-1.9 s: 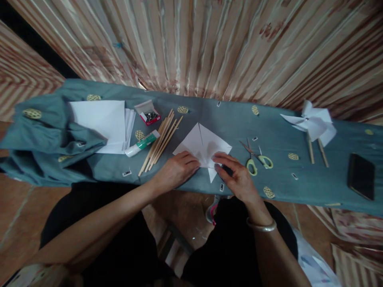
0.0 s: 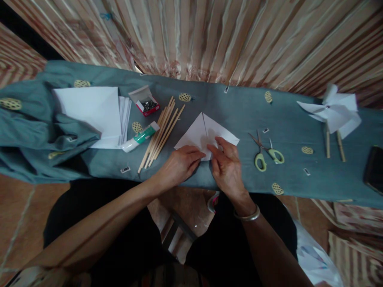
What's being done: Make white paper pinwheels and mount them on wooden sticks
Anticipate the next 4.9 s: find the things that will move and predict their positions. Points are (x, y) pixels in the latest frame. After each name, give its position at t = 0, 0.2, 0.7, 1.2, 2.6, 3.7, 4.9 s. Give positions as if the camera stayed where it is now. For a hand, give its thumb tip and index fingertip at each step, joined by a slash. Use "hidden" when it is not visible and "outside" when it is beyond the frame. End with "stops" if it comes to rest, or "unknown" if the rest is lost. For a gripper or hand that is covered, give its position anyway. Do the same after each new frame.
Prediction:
white paper pinwheel: (206, 142) (206, 142) (206, 142) (207, 145) (208, 153) stops
left hand: (200, 160)/(207, 158) (200, 160)/(206, 158) (203, 162)/(205, 160) (200, 160)/(202, 159) (203, 174)/(206, 170) (202, 174)/(207, 173) (202, 178)/(203, 175)
right hand: (215, 156)/(204, 146) (212, 156)/(201, 146) (210, 156)/(200, 147) (230, 139)/(228, 127) (214, 167)/(211, 166) (211, 166)/(207, 161) (209, 168)/(197, 155)

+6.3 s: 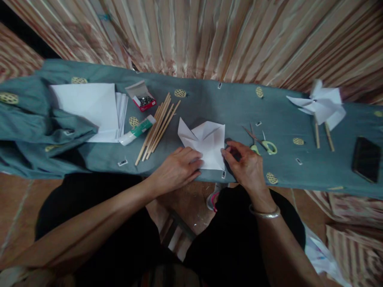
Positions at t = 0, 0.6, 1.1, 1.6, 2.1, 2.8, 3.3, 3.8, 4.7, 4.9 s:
right hand: (224, 150)/(224, 144) (222, 158)/(215, 151) (217, 164)/(215, 162) (208, 155)/(209, 157) (207, 153)/(208, 156) (206, 152)/(207, 155) (205, 152)/(206, 149) (206, 154)/(197, 149) (213, 153)/(205, 145) (226, 140)/(220, 128)

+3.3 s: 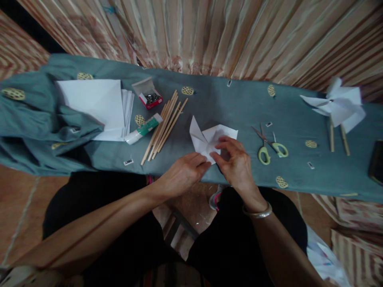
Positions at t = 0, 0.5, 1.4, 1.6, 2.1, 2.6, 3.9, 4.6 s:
left hand: (206, 171)/(208, 168) (206, 171)/(208, 170) (206, 170)/(206, 168) (207, 168)/(207, 167) (190, 145)/(196, 146) (213, 176)/(211, 168) (212, 171)/(218, 164) (212, 169)/(216, 164)
right hand: (213, 152)/(213, 149) (213, 155)/(205, 150) (221, 154)/(212, 145) (236, 141)/(229, 128) (234, 145)/(236, 134) (232, 153)/(234, 147) (224, 153)/(221, 155) (224, 153)/(219, 153)

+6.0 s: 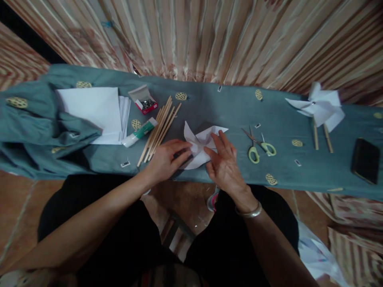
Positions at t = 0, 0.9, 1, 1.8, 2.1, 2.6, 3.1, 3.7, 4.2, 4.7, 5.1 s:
white paper pinwheel: (202, 147) (203, 147) (203, 147) (197, 138) (197, 137) (198, 139) (199, 137) (202, 142) (199, 140) (199, 140) (196, 139)
left hand: (192, 154)/(194, 148) (194, 141)/(200, 139) (195, 142)/(199, 139) (203, 142)/(199, 135) (201, 140)/(200, 135) (203, 143)/(200, 140) (200, 139)/(198, 134) (204, 144)/(199, 137) (202, 141)/(196, 134) (201, 141)/(196, 134) (199, 142)/(195, 135)
right hand: (210, 162)/(201, 151) (210, 156)/(201, 151) (210, 156)/(201, 151) (200, 166)/(198, 140) (201, 165)/(199, 140) (204, 162)/(200, 144) (218, 150)/(233, 125) (205, 145)/(208, 134) (201, 140)/(204, 135) (200, 140)/(203, 135) (198, 141)/(201, 136)

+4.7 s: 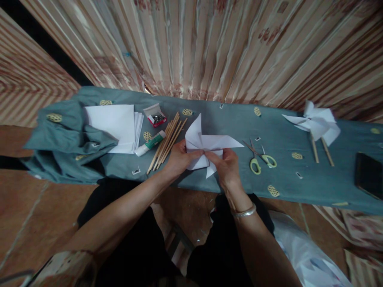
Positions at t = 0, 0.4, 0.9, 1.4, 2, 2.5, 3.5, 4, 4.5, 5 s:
left hand: (206, 152)/(201, 146) (204, 153)/(200, 146) (205, 153)/(202, 145) (198, 142)/(201, 140) (198, 150)/(196, 139) (199, 158)/(198, 147) (200, 159)/(198, 154) (203, 157)/(199, 146) (201, 156)/(196, 143) unknown

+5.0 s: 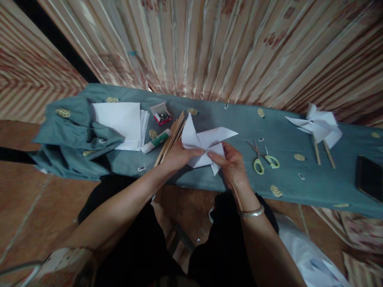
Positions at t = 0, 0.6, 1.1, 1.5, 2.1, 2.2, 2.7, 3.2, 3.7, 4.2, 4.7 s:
white paper pinwheel: (205, 149) (207, 149) (201, 139) (158, 107) (108, 88) (106, 87) (111, 89) (116, 89) (164, 110) (191, 119) (193, 122)
right hand: (208, 153)/(212, 145) (212, 151)/(215, 145) (226, 143)/(223, 141) (209, 145)/(208, 145) (164, 114)/(160, 109) (163, 114)/(158, 106) (163, 116)/(155, 113) (164, 113)/(162, 111) (217, 148)/(214, 147) (221, 146)/(218, 149) (215, 150)/(216, 150)

